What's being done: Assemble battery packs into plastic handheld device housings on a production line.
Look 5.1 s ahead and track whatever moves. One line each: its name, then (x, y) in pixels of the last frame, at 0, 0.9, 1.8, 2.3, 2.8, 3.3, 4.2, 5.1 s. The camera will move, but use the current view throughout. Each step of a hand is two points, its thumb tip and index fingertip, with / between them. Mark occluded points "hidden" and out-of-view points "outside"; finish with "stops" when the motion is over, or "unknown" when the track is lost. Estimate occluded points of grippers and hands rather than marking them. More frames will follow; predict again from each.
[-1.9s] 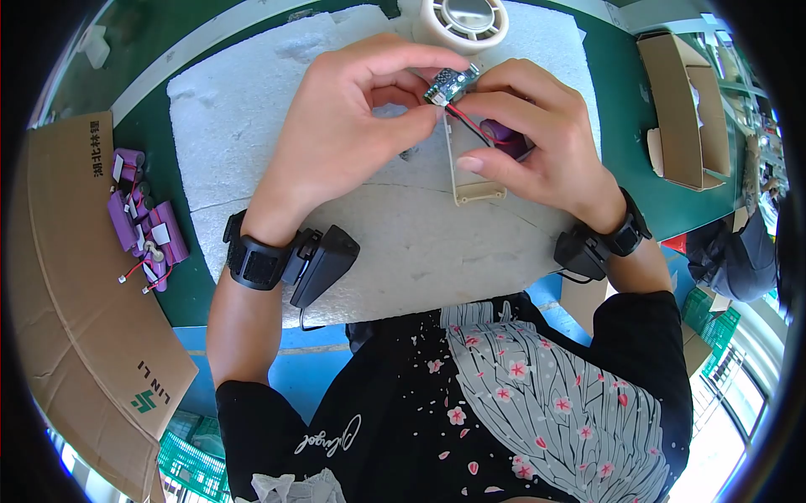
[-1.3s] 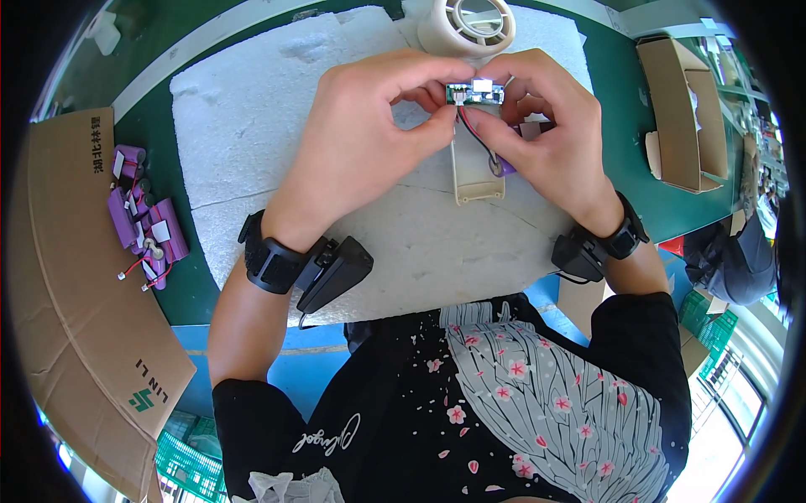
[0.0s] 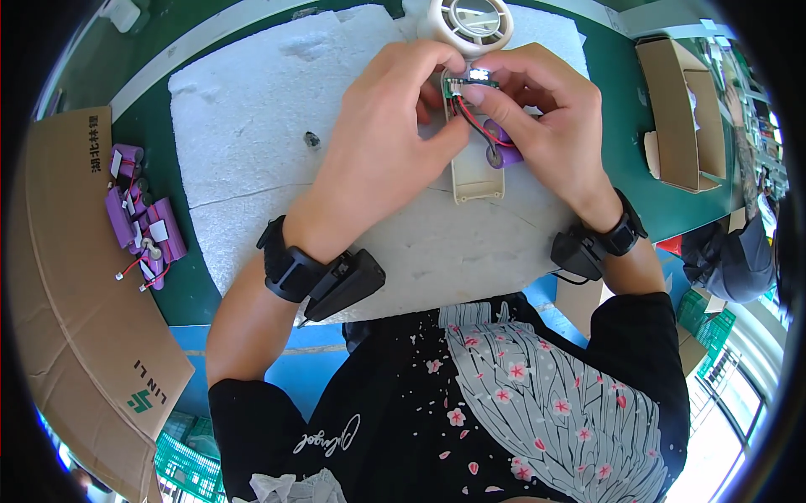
white handheld fan housing: (474, 101) (471, 104) (472, 102) (473, 102) (473, 92) (469, 89) (436, 69) (444, 66)
small green circuit board: (470, 83) (469, 97) (465, 94) (465, 94) (462, 91) (460, 104) (441, 78) (447, 76)
purple battery pack: (510, 142) (510, 142) (510, 142) (510, 142) (510, 142) (510, 142) (504, 123) (506, 128)
left hand: (453, 114)/(456, 64) (455, 125)/(468, 72) (454, 123)/(460, 75) (447, 111)/(472, 85) (452, 113)/(478, 86) (456, 123)/(478, 96) (434, 93)/(451, 65) (437, 94)/(459, 68)
right hand: (476, 93)/(476, 68) (482, 105)/(482, 84) (484, 99)/(481, 74) (484, 92)/(493, 77) (485, 99)/(497, 95) (483, 105)/(494, 99) (518, 137)/(520, 110) (529, 141)/(527, 122)

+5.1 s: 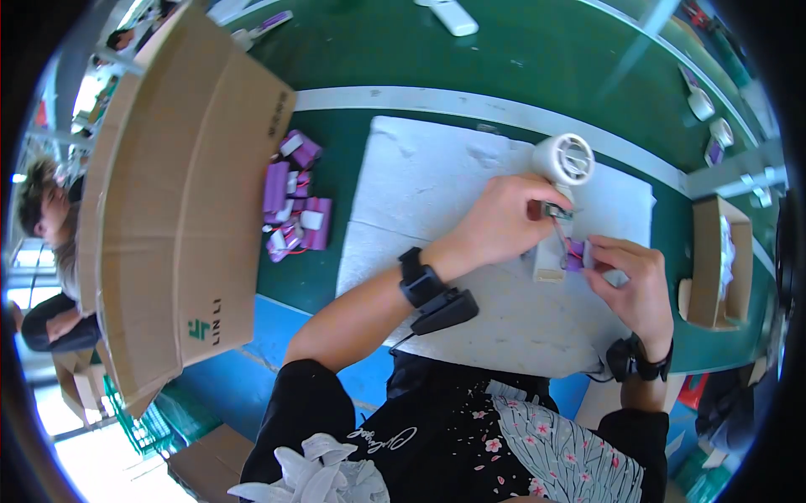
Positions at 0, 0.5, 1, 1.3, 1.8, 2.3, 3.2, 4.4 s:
white handheld fan housing: (557, 205) (591, 211) (568, 215) (565, 217) (564, 211) (580, 214) (577, 214) (572, 217)
purple battery pack: (582, 257) (576, 259) (580, 255) (580, 255) (584, 275) (602, 259) (554, 266) (542, 253)
white adhesive backing paper: (588, 255) (577, 254) (645, 223) hidden hidden hidden hidden hidden
left hand: (546, 222)/(564, 208) (534, 223)/(553, 208) (528, 218)/(546, 200) (533, 218)/(554, 204) (537, 223)/(557, 206) (544, 226)/(557, 204) (546, 219)/(558, 206) (535, 232)/(553, 206)
right hand: (593, 270)/(596, 256) (580, 273)/(584, 266) (657, 241)/(659, 232) (659, 242)/(669, 218) (577, 282)/(574, 258) (615, 284)/(579, 211) (559, 303)/(559, 231) (546, 283)/(561, 238)

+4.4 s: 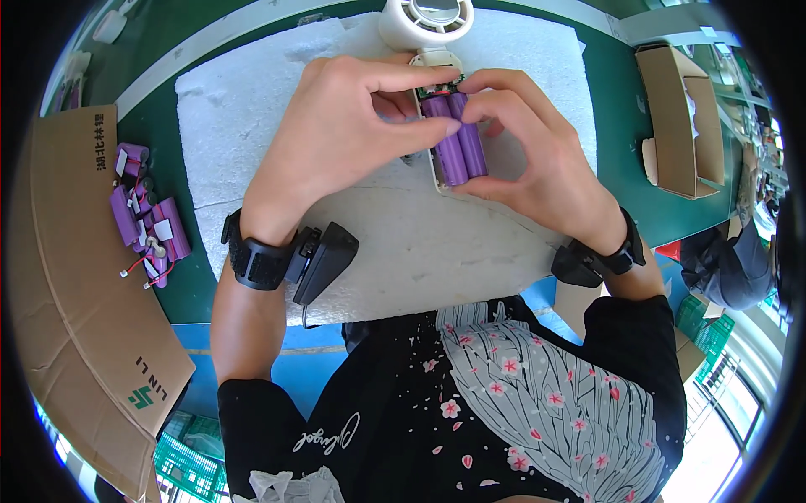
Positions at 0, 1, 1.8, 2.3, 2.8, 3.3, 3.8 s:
white handheld fan housing: (438, 78) (481, 86) hidden hidden hidden hidden hidden
purple battery pack: (455, 137) (434, 128) outside stops
purple battery pack: (131, 163) (131, 163) (131, 163) (131, 159) (131, 155) (518, 27) (503, 66)
white adhesive backing paper: (121, 163) (121, 163) (121, 163) hidden hidden hidden (493, 94)
left hand: (426, 118)/(442, 76) (434, 125)/(442, 77) (389, 47)/(377, 7) (183, 100)/(158, 80) (127, 144)/(131, 130) (488, 7)/outside (475, 69)/(476, 29)
right hand: (464, 180)/(463, 118) (450, 158)/(442, 100) (468, 13)/outside (472, 39)/(470, 32) (465, 43)/(463, 33) (450, 53)/outside (506, 37)/(456, 62)

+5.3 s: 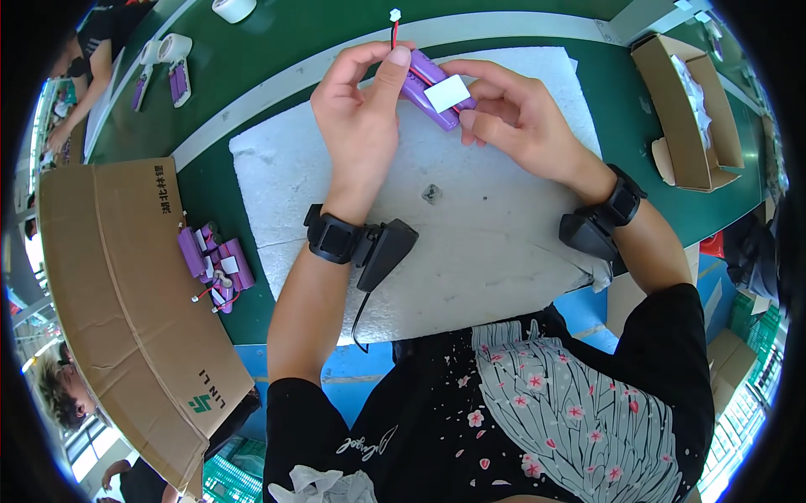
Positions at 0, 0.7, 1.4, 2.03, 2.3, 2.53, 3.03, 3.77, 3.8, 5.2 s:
purple battery pack: (436, 91) (438, 94) (427, 83) (448, 80) (455, 80) (461, 83) stops
left hand: (400, 52)/(400, 48) (405, 52)/(405, 45) (418, 56)/(464, 64) (453, 75)/(463, 74) (468, 80)/(466, 75) (478, 88)/(468, 76) (477, 88)/(475, 80) (474, 85)/(475, 79) (475, 86)/(475, 80) (487, 96)/(468, 63)
right hand: (470, 117)/(439, 68) (471, 123)/(439, 72) (459, 105)/(441, 76) (463, 109)/(469, 124) (466, 110)/(469, 124) (474, 111)/(471, 123) (477, 110)/(472, 125) (475, 108)/(472, 128) (476, 108)/(472, 128) (476, 103)/(471, 116)

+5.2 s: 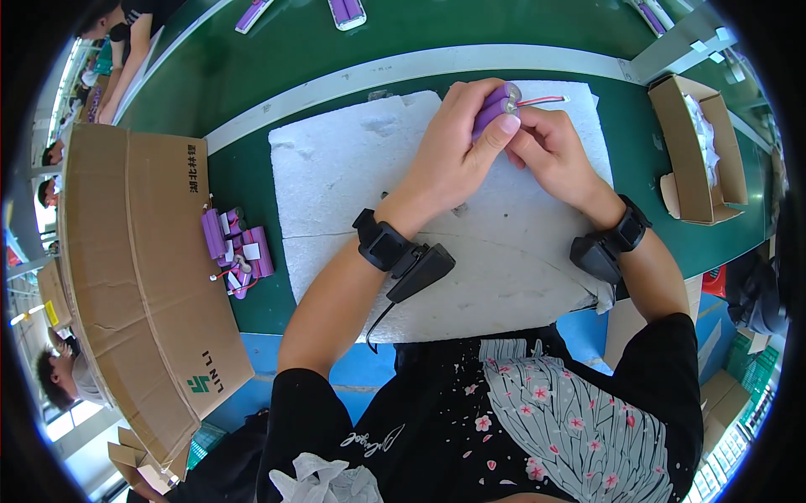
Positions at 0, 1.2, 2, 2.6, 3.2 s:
purple battery pack: (496, 111) (474, 104) (456, 103) (428, 102) (434, 105)
white adhesive backing paper: hidden (495, 124) (523, 94) (545, 71) (683, 87)
left hand: (516, 122)/(501, 90) (483, 108)/(492, 75) (468, 102)/(474, 65) (423, 72)/(444, 68) (398, 59)/(454, 103)

